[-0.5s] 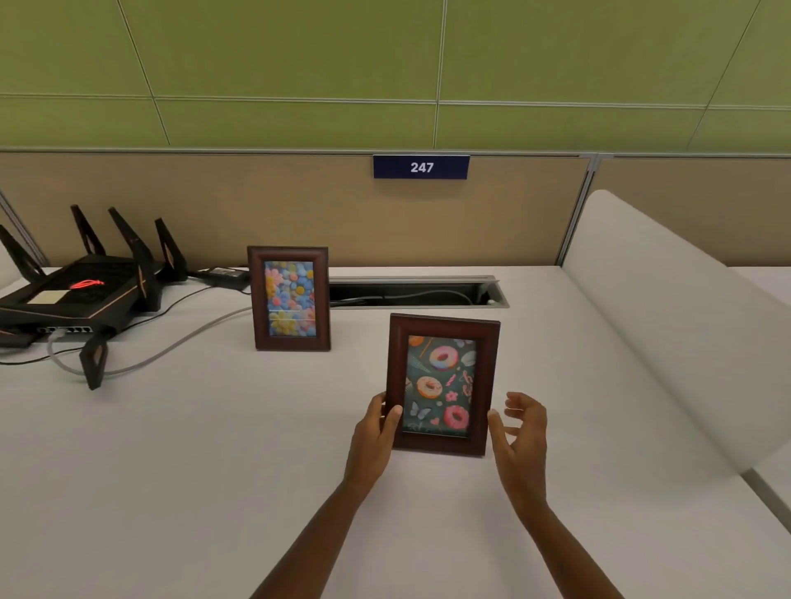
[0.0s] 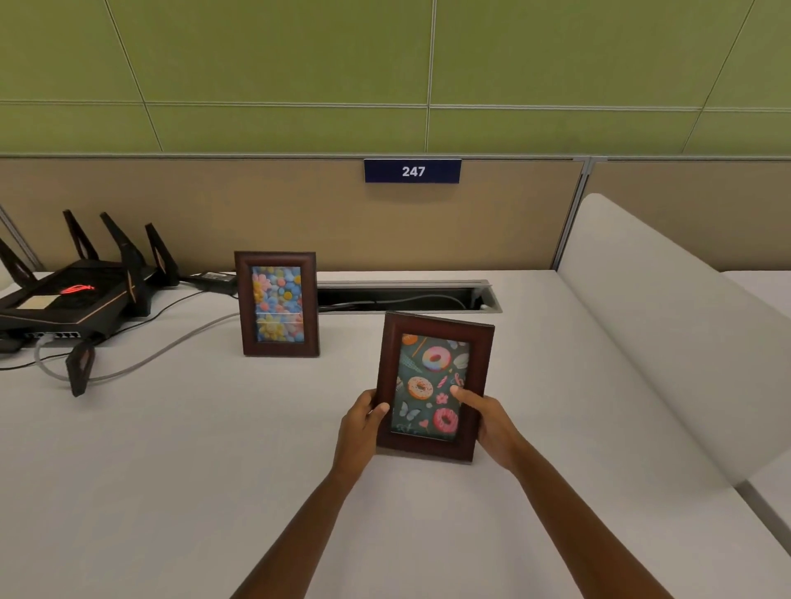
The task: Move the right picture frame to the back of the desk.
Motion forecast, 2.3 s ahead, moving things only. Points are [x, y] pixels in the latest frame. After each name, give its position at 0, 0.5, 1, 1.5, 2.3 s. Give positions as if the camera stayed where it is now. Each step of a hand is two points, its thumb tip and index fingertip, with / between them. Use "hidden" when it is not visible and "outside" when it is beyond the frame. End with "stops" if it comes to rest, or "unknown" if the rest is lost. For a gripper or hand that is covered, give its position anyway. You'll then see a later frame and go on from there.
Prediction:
dark wooden picture frame with donut print: [431, 387] [479, 342] [502, 312] [511, 313] [509, 316]
left hand: [383, 403]/[384, 397] [436, 357]/[435, 353] [467, 327]/[464, 327] [474, 324]/[470, 323] [465, 360]/[452, 342]
right hand: [447, 391]/[441, 383] [495, 350]/[490, 345] [518, 316]/[514, 312] [525, 317]/[520, 313] [527, 339]/[534, 332]

